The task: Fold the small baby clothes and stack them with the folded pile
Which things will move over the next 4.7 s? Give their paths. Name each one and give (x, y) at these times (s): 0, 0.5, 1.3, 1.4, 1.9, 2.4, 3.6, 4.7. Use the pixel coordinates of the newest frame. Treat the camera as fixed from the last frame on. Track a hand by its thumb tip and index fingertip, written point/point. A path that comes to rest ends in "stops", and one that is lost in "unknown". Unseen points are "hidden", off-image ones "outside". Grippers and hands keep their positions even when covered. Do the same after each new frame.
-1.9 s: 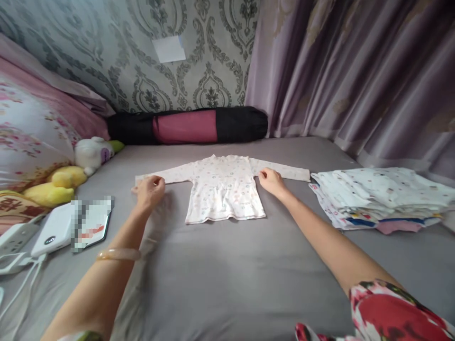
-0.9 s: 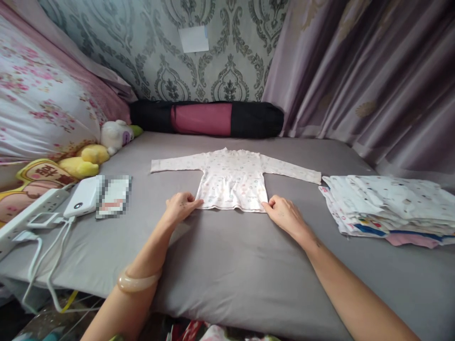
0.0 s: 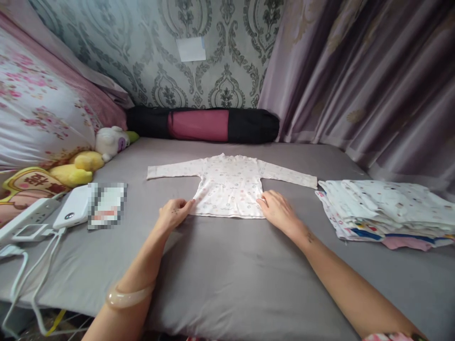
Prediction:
left hand: (194, 201)/(187, 214) (194, 203)/(190, 212) (227, 215)/(230, 205) (226, 214)/(229, 202) (227, 213)/(225, 199) stops
right hand: (258, 200)/(260, 202) (233, 187)/(237, 177) (234, 163)/(240, 157) (233, 163)/(240, 156) (229, 161)/(235, 156) (215, 163)/(219, 156) (237, 202)/(235, 189) (306, 182)/(305, 176)

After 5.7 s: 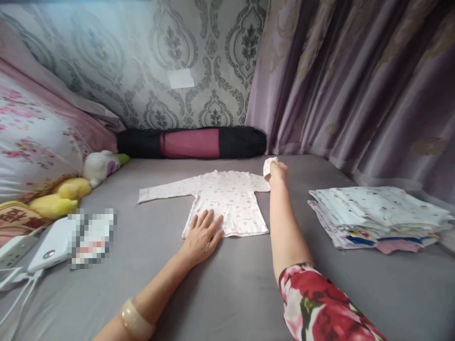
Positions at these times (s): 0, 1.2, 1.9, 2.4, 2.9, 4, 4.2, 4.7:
left hand: (220, 232)/(222, 218) (255, 189)/(249, 175) (253, 183)/(247, 172) (213, 179)/(211, 180) (209, 173)/(213, 172) (209, 186)/(209, 174) stops

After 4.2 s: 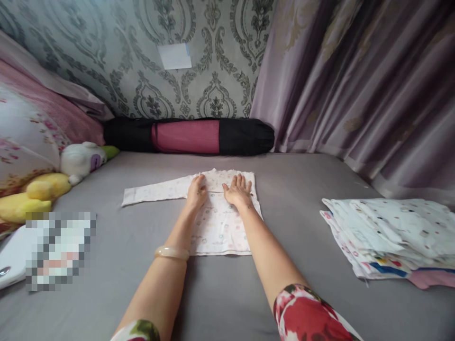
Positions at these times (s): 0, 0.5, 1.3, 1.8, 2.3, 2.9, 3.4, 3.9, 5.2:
left hand: (203, 187)/(206, 175) (204, 187)/(206, 175) (210, 187)/(212, 182) (213, 189)/(213, 187) (208, 191)/(212, 189) (191, 183)/(193, 177) (188, 183)/(190, 179) (196, 184)/(199, 176) (200, 184)/(204, 179)
right hand: (226, 183)/(236, 176) (237, 181)/(250, 176) (238, 178)/(246, 171) (239, 179)/(248, 173) (223, 184)/(227, 176) (208, 186)/(212, 177) (200, 184)/(206, 177) (201, 179)/(203, 172) (234, 176)/(239, 169)

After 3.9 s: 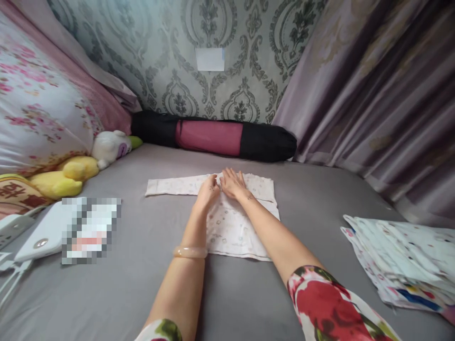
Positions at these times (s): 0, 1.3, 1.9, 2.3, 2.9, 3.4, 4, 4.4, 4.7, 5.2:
left hand: (216, 184)/(218, 176) (220, 185)/(223, 180) (162, 187)/(152, 185) (175, 178)/(172, 170) (173, 157)/(175, 153) (230, 161)/(230, 155) (211, 181)/(214, 173) (215, 190)/(220, 178) (214, 191)/(218, 179) (218, 185)/(219, 180)
right hand: (221, 179)/(222, 173) (253, 181)/(257, 174) (246, 182)/(248, 173) (214, 187)/(213, 178) (201, 190)/(212, 176) (243, 169)/(234, 172) (254, 180)/(255, 177) (262, 185)/(259, 181) (267, 186)/(264, 187) (271, 189)/(268, 190)

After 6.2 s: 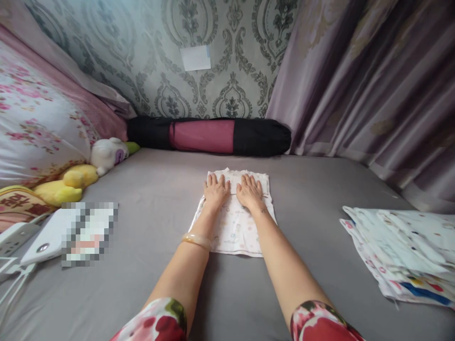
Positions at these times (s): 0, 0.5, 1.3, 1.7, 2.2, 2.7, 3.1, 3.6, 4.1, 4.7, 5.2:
white patterned long-sleeve baby shirt: (235, 211) (235, 211) (235, 211) (235, 211) (235, 211) (235, 211) (235, 211) (235, 211) (236, 216) (236, 214) (239, 220)
left hand: (228, 182)/(223, 176) (229, 181)/(225, 173) (230, 184)/(227, 178) (224, 182)/(218, 176) (222, 181)/(216, 175) (223, 181)/(219, 176) (225, 193)/(224, 181) (206, 225)/(212, 212) (195, 254)/(200, 251) (192, 238)/(206, 232) (186, 249)/(204, 241)

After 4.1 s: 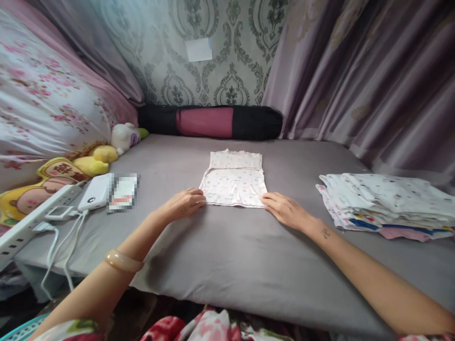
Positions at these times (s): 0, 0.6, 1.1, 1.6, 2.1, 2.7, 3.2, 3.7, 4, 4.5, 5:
left hand: (204, 203)/(207, 204) (201, 195)/(211, 193) (198, 198)/(211, 195) (203, 180)/(208, 180) (208, 163)/(211, 165) (211, 161)/(211, 162) (212, 160)/(210, 162) (227, 166)/(223, 162) (229, 167)/(232, 164) (230, 167)/(227, 162) (228, 167)/(222, 161)
right hand: (267, 206)/(260, 205) (266, 197)/(256, 197) (280, 200)/(265, 201) (274, 183)/(266, 182) (266, 163)/(265, 166) (265, 162)/(265, 162) (266, 163)/(267, 163) (249, 160)/(249, 159) (234, 168)/(231, 162) (236, 168)/(237, 161) (250, 169)/(253, 162)

